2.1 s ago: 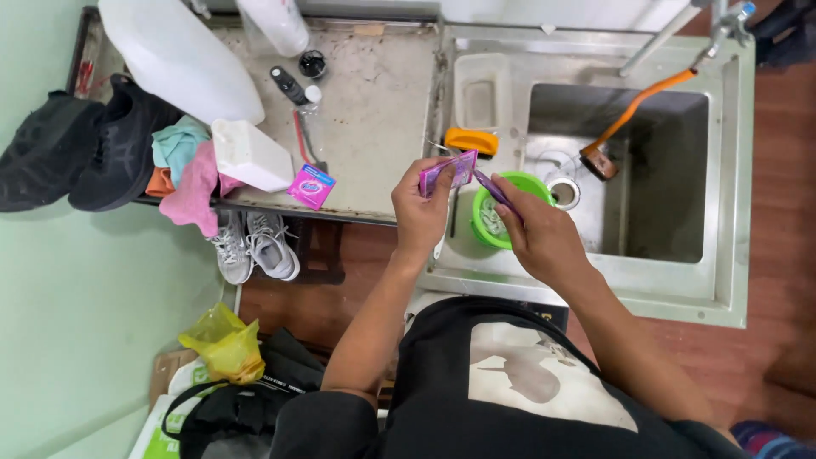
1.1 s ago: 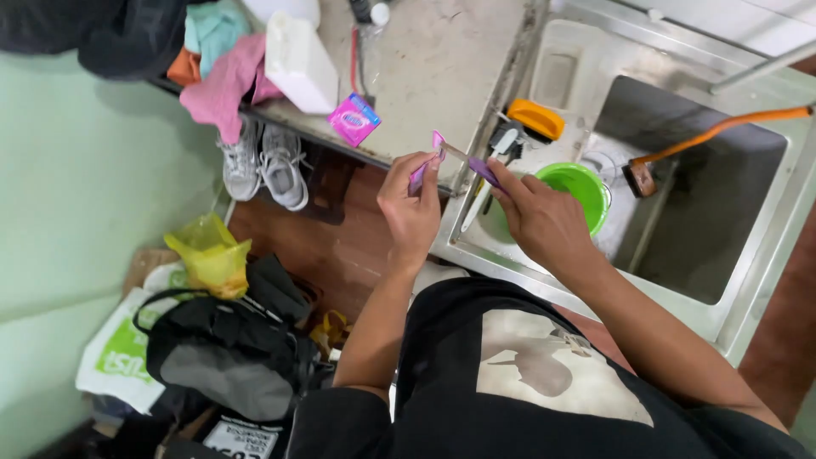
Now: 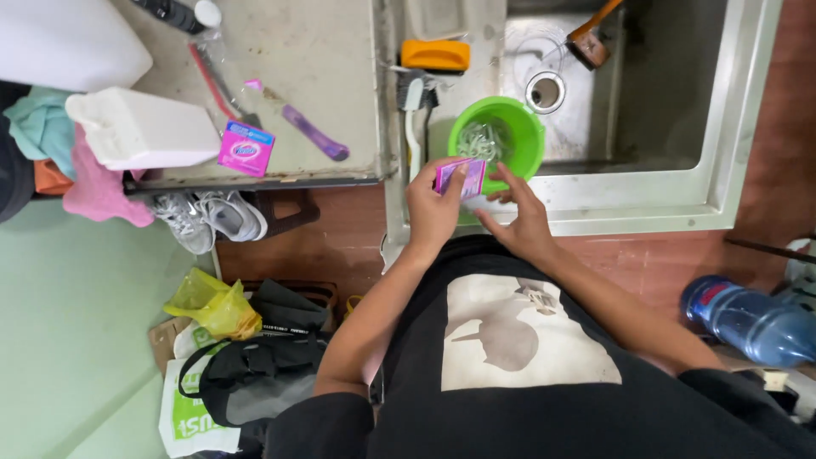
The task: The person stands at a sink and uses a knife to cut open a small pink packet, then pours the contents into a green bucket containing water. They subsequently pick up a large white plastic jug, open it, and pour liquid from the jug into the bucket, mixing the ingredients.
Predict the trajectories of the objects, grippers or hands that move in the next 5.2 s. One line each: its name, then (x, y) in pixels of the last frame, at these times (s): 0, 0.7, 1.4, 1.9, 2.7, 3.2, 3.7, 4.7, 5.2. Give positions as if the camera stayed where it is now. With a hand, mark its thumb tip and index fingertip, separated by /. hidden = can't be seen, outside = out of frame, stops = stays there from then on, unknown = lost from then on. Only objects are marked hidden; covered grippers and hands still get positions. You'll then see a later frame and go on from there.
pink detergent packet: (460, 177) (469, 177) (471, 165) (486, 179) (485, 172) (424, 155) (248, 143) stops
green bucket: (496, 143) (496, 143) (496, 143) (496, 143) (496, 143) (496, 143) (496, 143) (534, 162) (545, 164)
left hand: (464, 166)/(464, 161) (497, 162)/(488, 161) (502, 162)/(502, 153) (490, 170)/(477, 163) (495, 169)/(497, 192) (426, 164)/(427, 154) (267, 166)/(225, 172) (500, 185)/(482, 165) (514, 185)/(490, 163)
right hand: (477, 209)/(499, 162) (509, 218)/(506, 185) (515, 199)/(517, 172) (503, 209)/(513, 171) (521, 188)/(511, 179) (464, 154)/(474, 127) (470, 164)/(474, 143) (495, 168)/(495, 152) (503, 181)/(503, 169)

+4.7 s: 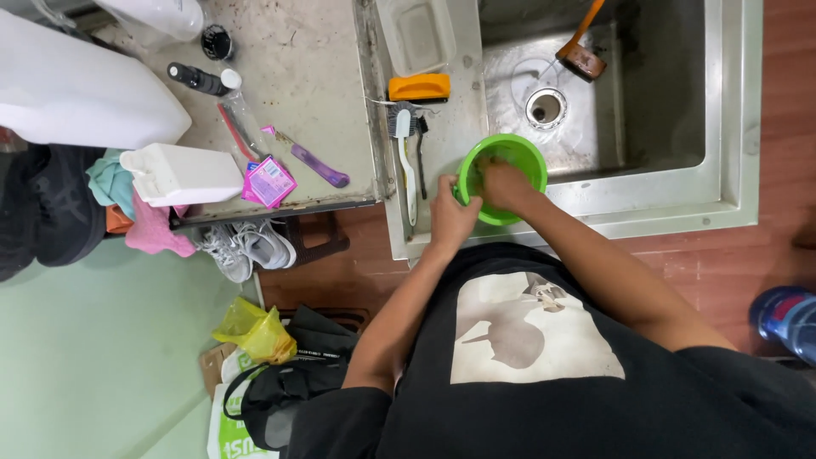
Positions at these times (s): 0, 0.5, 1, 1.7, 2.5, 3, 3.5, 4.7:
green bucket: (502, 179) (503, 177) (399, 128) (265, 42) stops
large white plastic jug: (87, 87) (87, 87) (87, 87) (87, 87) (119, 126) (56, 105) (304, 71) (659, 204)
left hand: (475, 202)/(459, 186) (480, 200)/(459, 182) (380, 159)/(360, 150) (224, 64)/(208, 76) outside outside (231, 137)/(84, 147) (715, 218)/(659, 170)
right hand: (479, 188)/(480, 174) (489, 199)/(490, 189) (446, 134)/(433, 125) (531, 164)/(538, 156) (431, 70)/(444, 62) (490, 112)/(499, 99) (316, 224)/(318, 142) (717, 233)/(731, 200)

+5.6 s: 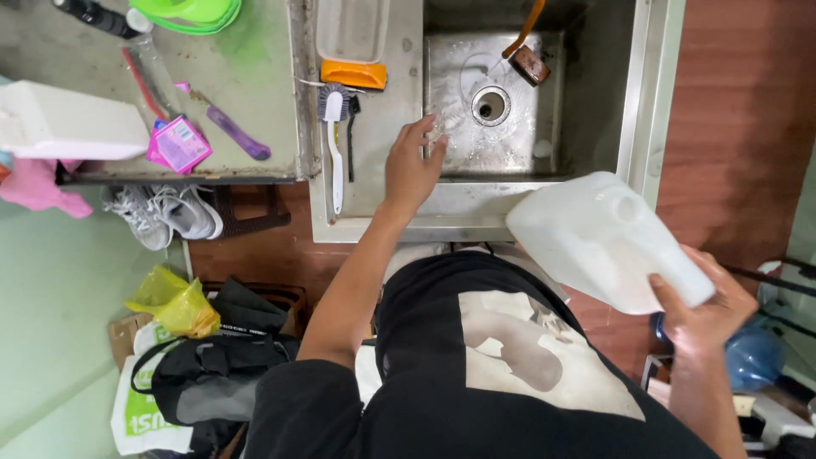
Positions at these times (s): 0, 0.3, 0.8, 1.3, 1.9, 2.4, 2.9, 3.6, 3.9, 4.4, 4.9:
large white plastic jug: (602, 242) (619, 267) (609, 335) (666, 230) (582, 247) (556, 242) (547, 234) (543, 230) stops
white jug cap: (543, 149) (543, 149) (536, 140) (530, 130) (524, 173) (507, 174) (503, 172) (500, 174) stops
left hand: (445, 139)/(437, 119) (487, 133)/(483, 116) (524, 143)/(526, 127) (543, 135)/(551, 101) (515, 185)/(532, 152) (495, 179)/(513, 151) (487, 182)/(506, 153) (483, 185)/(500, 155) stops
right hand: (654, 273)/(680, 252) (674, 302)/(710, 279) (716, 399)/(723, 391) (694, 238)/(724, 210) (571, 207)/(580, 188) (527, 193)/(535, 178) (511, 187)/(521, 174) (501, 182)/(511, 170) (500, 182)/(509, 170) (497, 181)/(505, 170) (493, 179)/(502, 170)

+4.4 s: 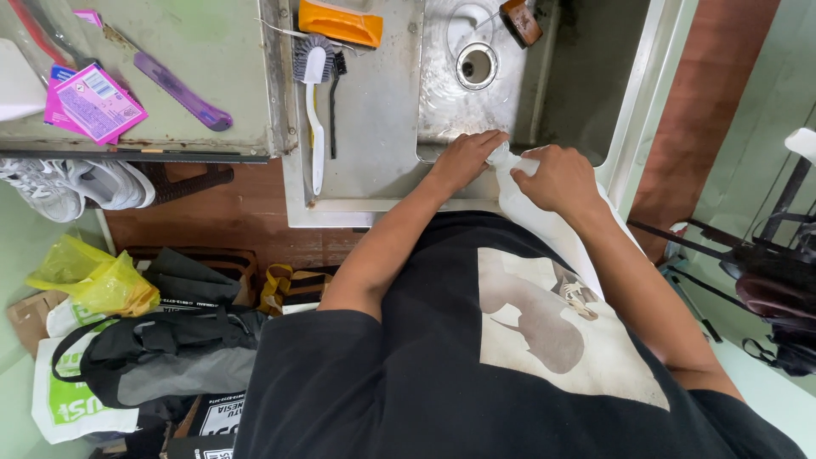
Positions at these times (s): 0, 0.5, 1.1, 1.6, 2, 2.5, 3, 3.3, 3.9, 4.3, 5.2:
large white plastic jug: (551, 219) (551, 217) (549, 215) (555, 225) (589, 229) (498, 189) (457, 201) (457, 199) outside outside outside
white jug cap: (497, 152) (495, 152) (495, 153) (499, 153) (509, 124) outside hidden hidden hidden outside outside
left hand: (481, 165)/(506, 135) (480, 164)/(506, 135) (479, 164)/(503, 136) (492, 166)/(510, 137) (511, 143)/(515, 98) outside outside outside outside outside outside
right hand: (519, 173)/(525, 159) (515, 170)/(521, 158) (513, 167)/(518, 155) (528, 182)/(537, 168) (605, 209)/(615, 183) (541, 255)/(560, 213) (499, 263)/(511, 224) (503, 256)/(516, 220) (246, 51)/outside outside outside

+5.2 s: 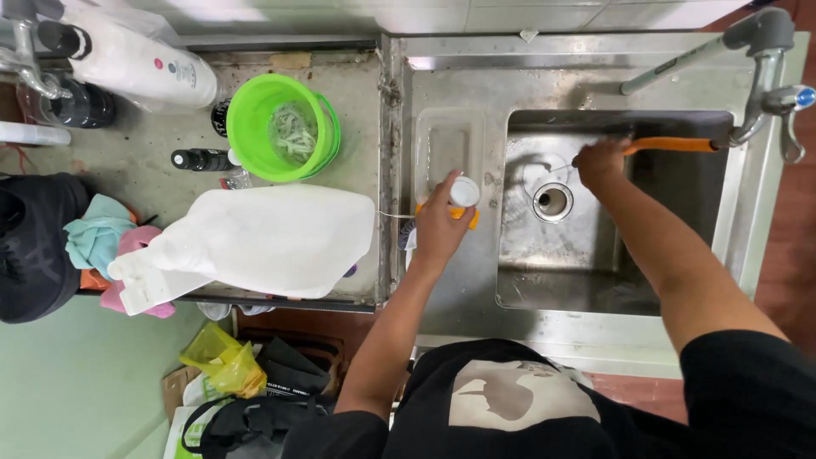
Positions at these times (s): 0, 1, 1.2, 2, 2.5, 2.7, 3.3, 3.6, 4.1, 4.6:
white jug cap: (464, 193) (454, 178) (453, 178) (445, 177) (449, 178) (445, 178) (451, 167) (454, 168) stops
orange hose: (660, 144) (614, 235) (612, 235) (610, 235) (610, 238) (610, 239) (602, 233) (608, 234) stops
left hand: (472, 207)/(457, 172) (448, 191)/(455, 162) (445, 189)/(452, 159) (444, 186)/(445, 168) (442, 191)/(453, 161) (440, 194)/(447, 159) (433, 185)/(439, 163) (453, 176)/(458, 159) (447, 175)/(459, 162) (440, 174)/(443, 160)
right hand: (583, 168)/(590, 153) (507, 222)/(501, 212) (502, 225)/(497, 213) (502, 227)/(494, 215) (504, 227)/(494, 216) (504, 227)/(494, 216) (497, 220)/(488, 210) (503, 221)/(497, 212) (511, 222)/(503, 212) (510, 225)/(502, 216)

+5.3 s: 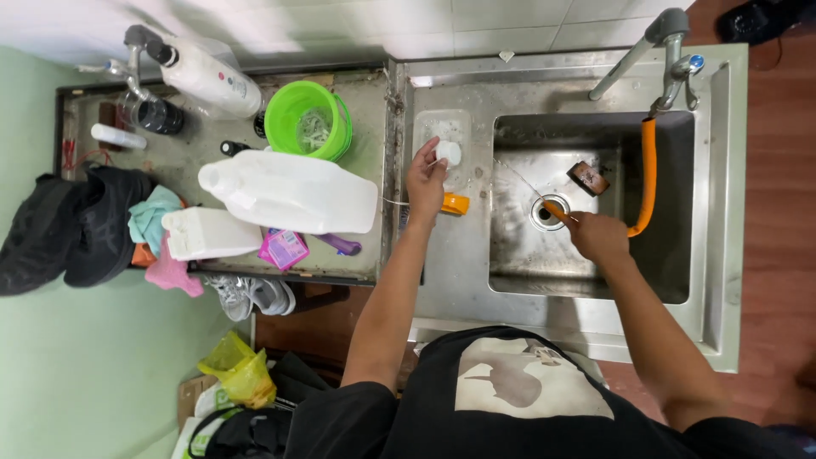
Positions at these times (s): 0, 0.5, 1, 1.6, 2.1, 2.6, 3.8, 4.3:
large white plastic jug: (293, 193) (293, 193) (293, 193) (265, 210) (272, 212) (275, 204) hidden (111, 167)
white jug cap: (447, 153) (516, 242) (497, 198) (182, 177) (180, 190) (179, 186) hidden hidden
orange hose: (648, 198) (607, 138) stops
left hand: (444, 163)/(438, 140) (519, 246)/(515, 232) (394, 261)/(384, 242) (206, 222)/(150, 205) (194, 202)/(167, 175) (186, 200)/(181, 171) (164, 314)/(142, 315) (156, 254)/(148, 276)
right hand: (567, 221)/(570, 220) (542, 266)/(546, 221) (480, 211)/(500, 184) (179, 206)/(175, 164) (223, 198)/(226, 169) (240, 195)/(254, 177) unknown

